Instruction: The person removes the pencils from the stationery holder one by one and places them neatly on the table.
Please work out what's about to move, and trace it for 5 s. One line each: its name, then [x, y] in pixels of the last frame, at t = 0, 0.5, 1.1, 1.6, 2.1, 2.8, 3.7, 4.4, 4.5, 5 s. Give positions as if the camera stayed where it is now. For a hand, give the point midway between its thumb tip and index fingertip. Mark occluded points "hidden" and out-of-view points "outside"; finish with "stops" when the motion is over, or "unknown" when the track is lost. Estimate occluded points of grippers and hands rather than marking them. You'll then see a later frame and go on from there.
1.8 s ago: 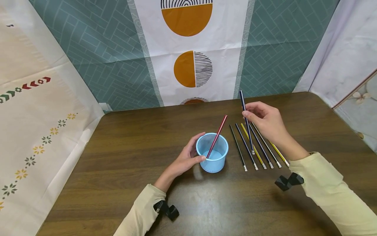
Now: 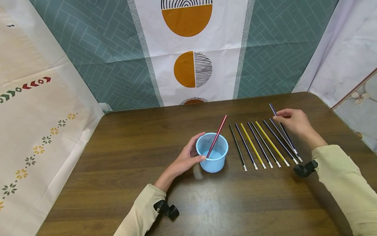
dark blue pencil: [284, 129] [292, 133] [294, 136] stops
right hand: [274, 116] [282, 120] [283, 124] [283, 126] [283, 125] [274, 120] [246, 125] [224, 131] [222, 131] [217, 130]

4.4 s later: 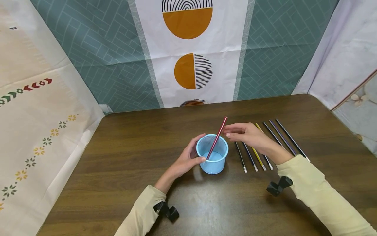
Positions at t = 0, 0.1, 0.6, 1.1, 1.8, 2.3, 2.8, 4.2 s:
red pencil: [217, 138] [217, 138] [216, 137] [217, 138] [220, 135] [227, 128] [233, 118] [262, 122]
right hand: [224, 132] [222, 133] [218, 132] [216, 133] [219, 129] [225, 118] [232, 105] [254, 109]

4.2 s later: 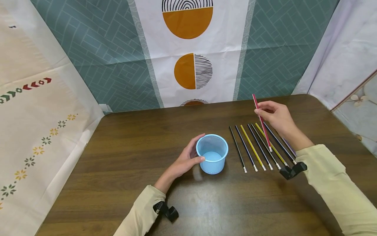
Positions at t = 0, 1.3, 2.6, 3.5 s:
red pencil: [262, 123] [291, 130] [300, 138] [300, 139]
right hand: [254, 109] [279, 116] [288, 126] [288, 124]

